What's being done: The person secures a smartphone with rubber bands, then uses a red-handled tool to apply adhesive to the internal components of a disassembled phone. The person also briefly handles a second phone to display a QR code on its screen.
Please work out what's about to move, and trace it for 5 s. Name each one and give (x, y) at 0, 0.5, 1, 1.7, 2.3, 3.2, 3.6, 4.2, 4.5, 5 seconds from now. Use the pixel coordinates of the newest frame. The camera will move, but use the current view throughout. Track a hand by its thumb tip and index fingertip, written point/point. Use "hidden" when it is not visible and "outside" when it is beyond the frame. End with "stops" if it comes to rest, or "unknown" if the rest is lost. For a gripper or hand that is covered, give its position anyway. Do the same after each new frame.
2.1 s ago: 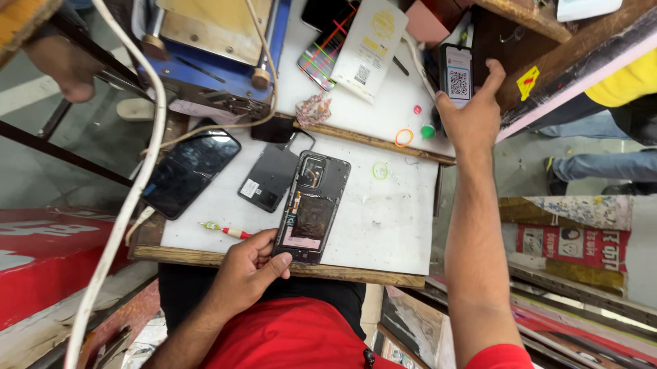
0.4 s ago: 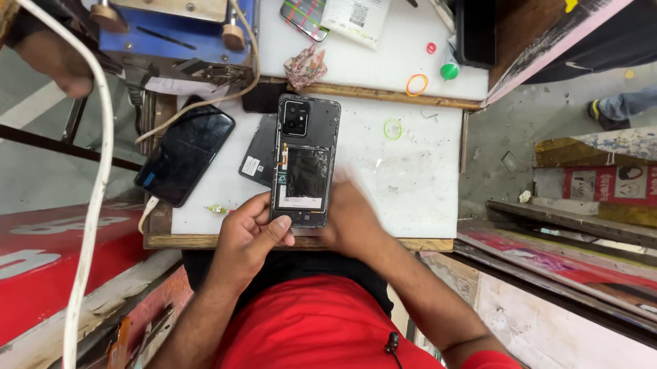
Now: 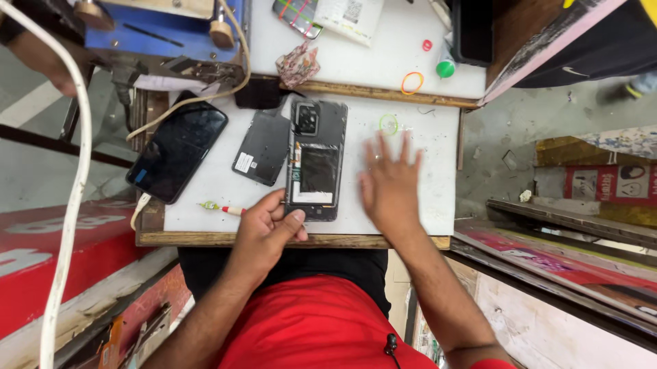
opened black phone with exposed battery: (316, 160) (330, 166) (298, 166) (341, 182) (346, 163) stops
flat white packet with yellow print: (350, 10) (350, 10) (369, 76) (340, 166) stops
red-handled precision tool: (229, 209) (229, 209) (229, 209) (229, 209) (241, 208) (231, 154) (246, 170) (308, 194) (313, 198) (320, 208)
left hand: (300, 214)/(305, 192) (314, 216)/(319, 197) (285, 220)/(290, 199) (326, 226)/(312, 195) (255, 218)/(258, 198) (243, 154)/(208, 129) (262, 173)/(219, 145) (316, 199)/(287, 163) (320, 205)/(293, 168) (329, 216)/(307, 185)
right hand: (359, 181)/(363, 149) (379, 46)/outside (374, 123)/(384, 83) (347, 239)/(353, 201) (335, 244)/(340, 214) (335, 240)/(342, 212) (336, 241)/(342, 212) (343, 225)/(350, 205) (343, 220)/(347, 212) (342, 221)/(345, 217)

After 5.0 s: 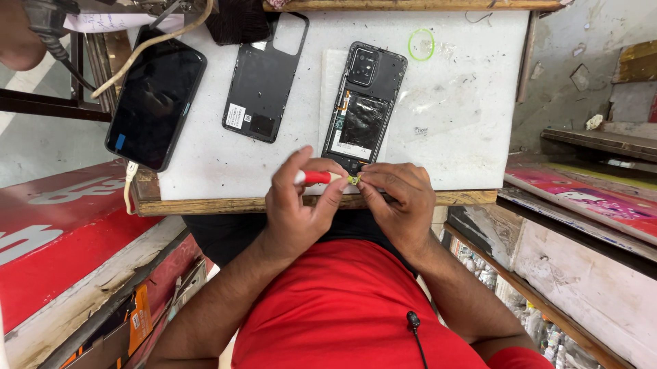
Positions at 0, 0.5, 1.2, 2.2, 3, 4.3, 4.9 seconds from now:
red-handled precision tool: (326, 178) (348, 193) (338, 190) (331, 167) hidden hidden hidden
left hand: (342, 181)/(309, 148) (361, 193)/(350, 179) (357, 190)/(331, 165) (350, 164)/(325, 149) (364, 175)/(366, 167) (362, 173)/(390, 149) (364, 172)/(390, 149)
right hand: (360, 183)/(364, 179) (362, 186)/(365, 182) (361, 187)/(367, 183) (355, 181)/(360, 164) (359, 179)/(363, 174) (360, 179)/(364, 171) (365, 182)/(366, 176)

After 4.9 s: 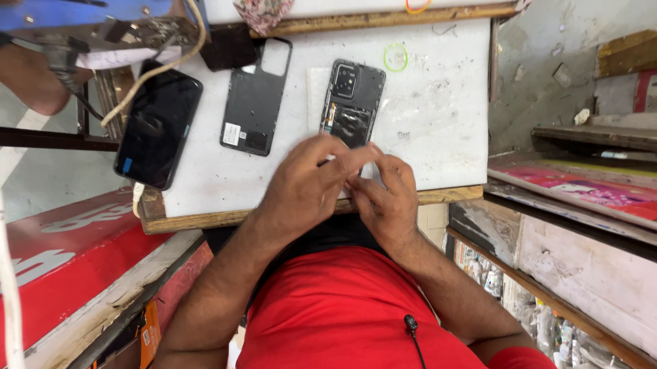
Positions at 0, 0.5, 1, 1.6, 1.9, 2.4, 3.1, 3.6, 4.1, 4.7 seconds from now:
red-handled precision tool: hidden hidden hidden hidden hidden hidden (214, 148) (211, 139) (215, 129) (238, 131)
left hand: (352, 175)/(372, 151) (354, 177)/(378, 155) (352, 179)/(375, 157) (355, 179)/(380, 159) (353, 179)/(377, 158) (352, 184)/(374, 166) (238, 149)/(175, 124) (228, 138)/(168, 118) (234, 128)/(179, 108) (255, 131)/(197, 102)

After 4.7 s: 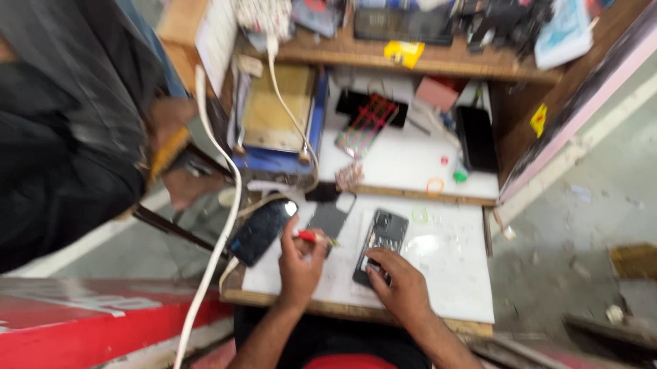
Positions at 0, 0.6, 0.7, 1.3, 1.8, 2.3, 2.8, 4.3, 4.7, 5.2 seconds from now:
red-handled precision tool: (313, 238) (315, 240) (314, 240) (315, 249) (325, 251) (354, 273) (368, 281) hidden hidden hidden
left hand: (323, 241)/(296, 216) (325, 243)/(296, 214) (325, 242)/(295, 214) (327, 249)/(300, 225) (333, 254)/(313, 233) (361, 277)/(348, 257) (374, 288)/(369, 270) (378, 288)/(393, 277) (380, 290)/(396, 277) (384, 291)/(400, 278)
right hand: (368, 270)/(368, 255) (345, 257)/(345, 247) (344, 256)/(345, 248) (339, 255)/(340, 251) (342, 257)/(346, 248) (397, 288)/(395, 274) (391, 296)/(390, 284) (386, 299)/(389, 283) stops

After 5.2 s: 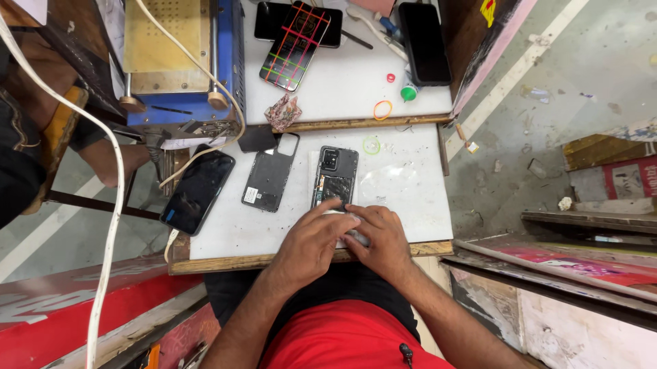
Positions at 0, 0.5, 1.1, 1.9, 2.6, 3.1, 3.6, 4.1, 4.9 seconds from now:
red-handled precision tool: hidden hidden hidden (244, 199) (239, 201) (245, 204) (263, 210) (274, 216) (280, 215)
left hand: (339, 233)/(351, 217) (334, 232)/(348, 219) (331, 236)/(347, 225) (260, 203)/(225, 182) (248, 201)/(216, 184) (259, 206)/(214, 185) (275, 215)/(232, 190) (285, 220)/(250, 200) (290, 218)/(261, 197)
right hand: (347, 239)/(347, 222) (345, 239)/(348, 225) (348, 238)/(348, 224) (347, 236)/(345, 221) (353, 228)/(350, 219) (344, 224)/(342, 213) (304, 218)/(304, 210) stops

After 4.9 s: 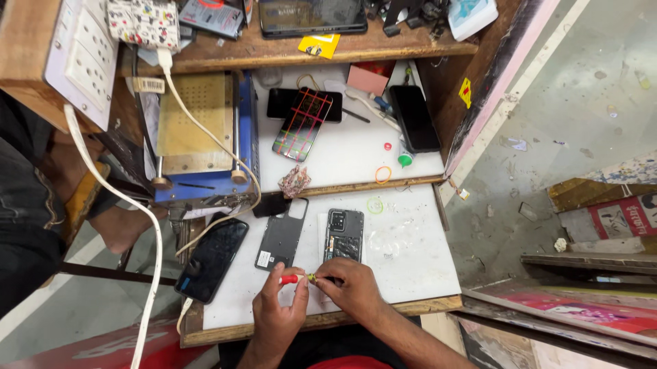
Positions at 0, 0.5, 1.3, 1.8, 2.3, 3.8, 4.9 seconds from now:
red-handled precision tool: (296, 279) (291, 277) (290, 276) (291, 275) (298, 285) (328, 268) (330, 270)
left hand: (304, 281)/(278, 263) (302, 280)/(269, 259) (302, 277)/(267, 257) (301, 277)/(269, 256) (314, 284)/(284, 269) (337, 271)/(314, 241) (341, 273)/(314, 243)
right hand: (317, 280)/(319, 275) (314, 283)/(325, 278) (316, 281)/(322, 279) (314, 283)/(317, 277) (357, 275)/(355, 256) (365, 292)/(360, 277) (361, 297)/(361, 283)

